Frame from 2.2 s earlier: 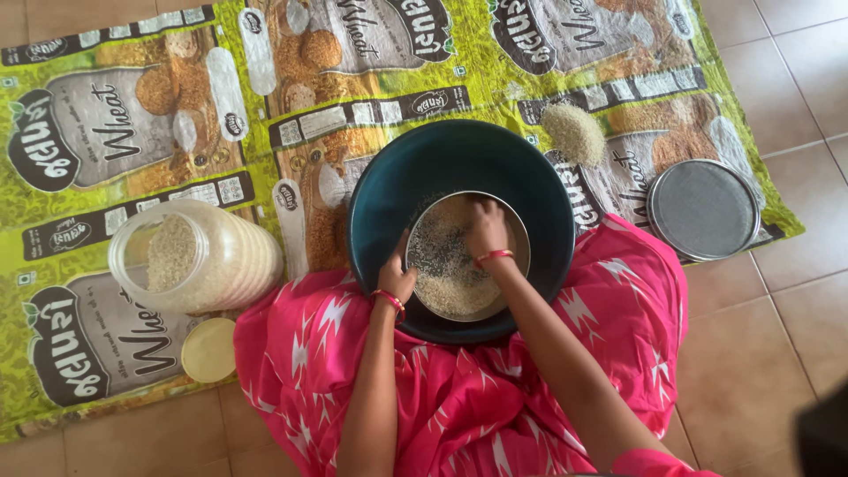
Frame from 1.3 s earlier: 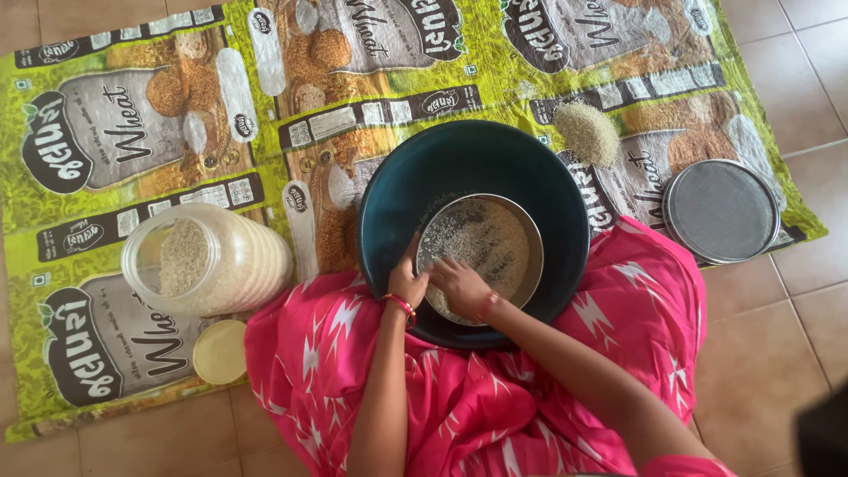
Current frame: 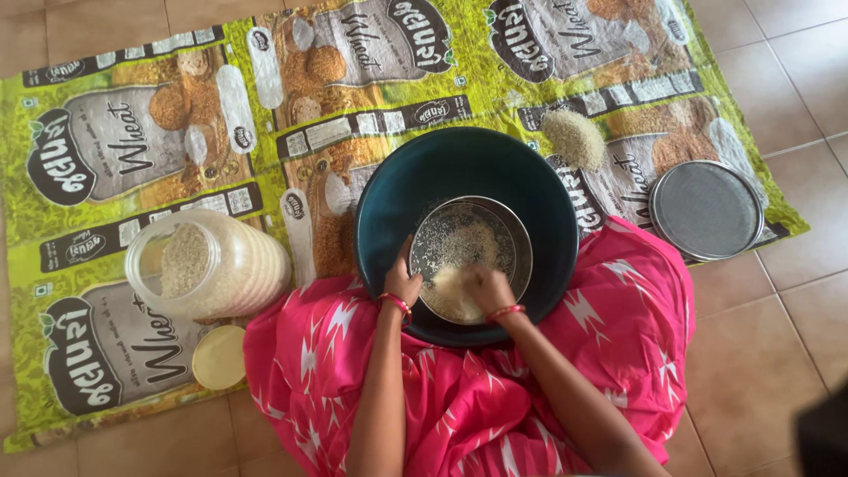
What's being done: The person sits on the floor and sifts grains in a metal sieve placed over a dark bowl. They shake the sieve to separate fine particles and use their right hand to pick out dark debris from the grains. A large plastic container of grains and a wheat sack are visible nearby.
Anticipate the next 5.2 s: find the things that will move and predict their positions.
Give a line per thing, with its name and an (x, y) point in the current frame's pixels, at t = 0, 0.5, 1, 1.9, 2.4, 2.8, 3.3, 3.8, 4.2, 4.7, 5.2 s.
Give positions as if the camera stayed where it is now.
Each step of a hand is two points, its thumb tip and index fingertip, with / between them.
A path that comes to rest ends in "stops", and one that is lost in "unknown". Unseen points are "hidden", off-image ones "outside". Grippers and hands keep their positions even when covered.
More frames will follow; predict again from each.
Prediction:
right hand: (467, 284)/(465, 268) (467, 307)/(450, 300) (487, 312)/(477, 309) (489, 278)/(474, 262) (475, 293)/(454, 284) (465, 312)/(446, 296) (487, 289)/(471, 281) (503, 271)/(491, 249) (475, 286)/(459, 273) (482, 260)/(463, 238) (501, 273)/(492, 255)

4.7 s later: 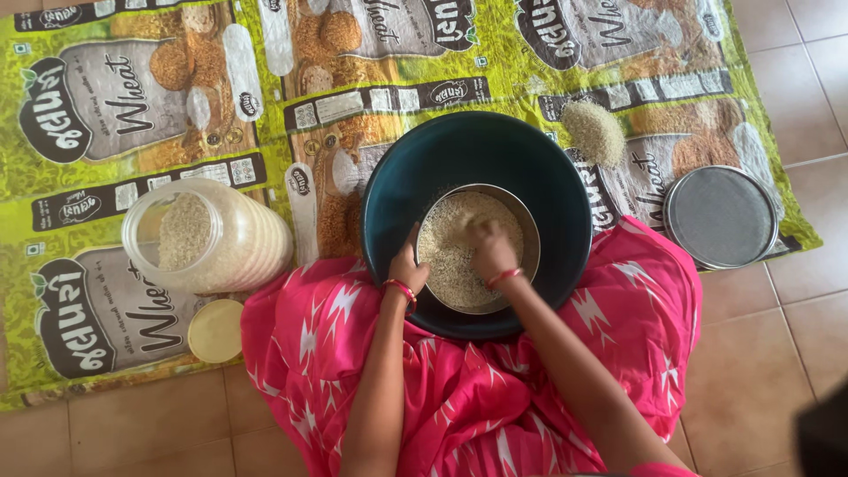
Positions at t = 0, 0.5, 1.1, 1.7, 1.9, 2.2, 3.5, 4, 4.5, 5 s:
right hand: (486, 254)/(468, 229) (504, 268)/(496, 249) (506, 266)/(499, 240) (506, 261)/(501, 235) (498, 264)/(493, 234) (470, 294)/(453, 281) (489, 248)/(483, 242) (485, 241)/(489, 240) (482, 243)/(485, 241) (488, 237)/(492, 236)

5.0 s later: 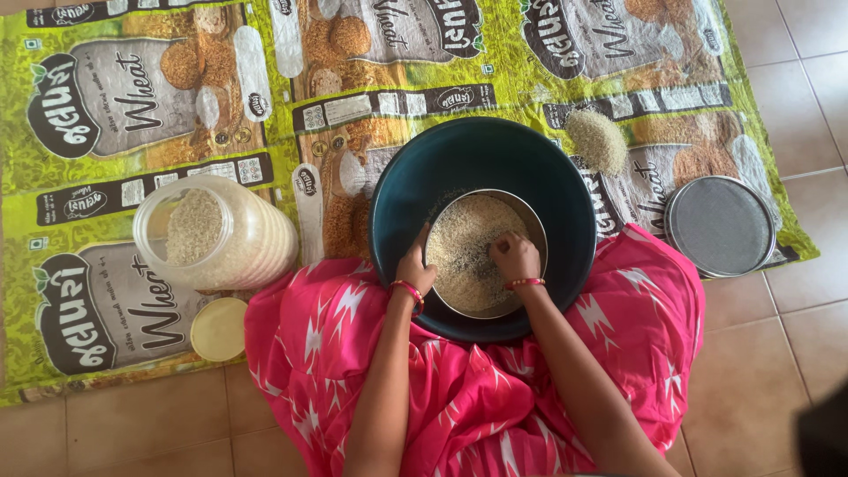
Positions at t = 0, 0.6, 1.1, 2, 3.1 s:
round metal sieve with grains: (485, 254) (485, 253) (485, 251) (480, 243) (491, 234)
left hand: (429, 265)/(424, 221) (429, 265)/(422, 221) (429, 263)/(422, 220) (426, 248)/(412, 216) (400, 252)/(388, 232)
right hand: (494, 245)/(498, 244) (484, 249)/(488, 248) (482, 248)/(488, 245) (476, 266)/(457, 250) (549, 224)/(548, 186)

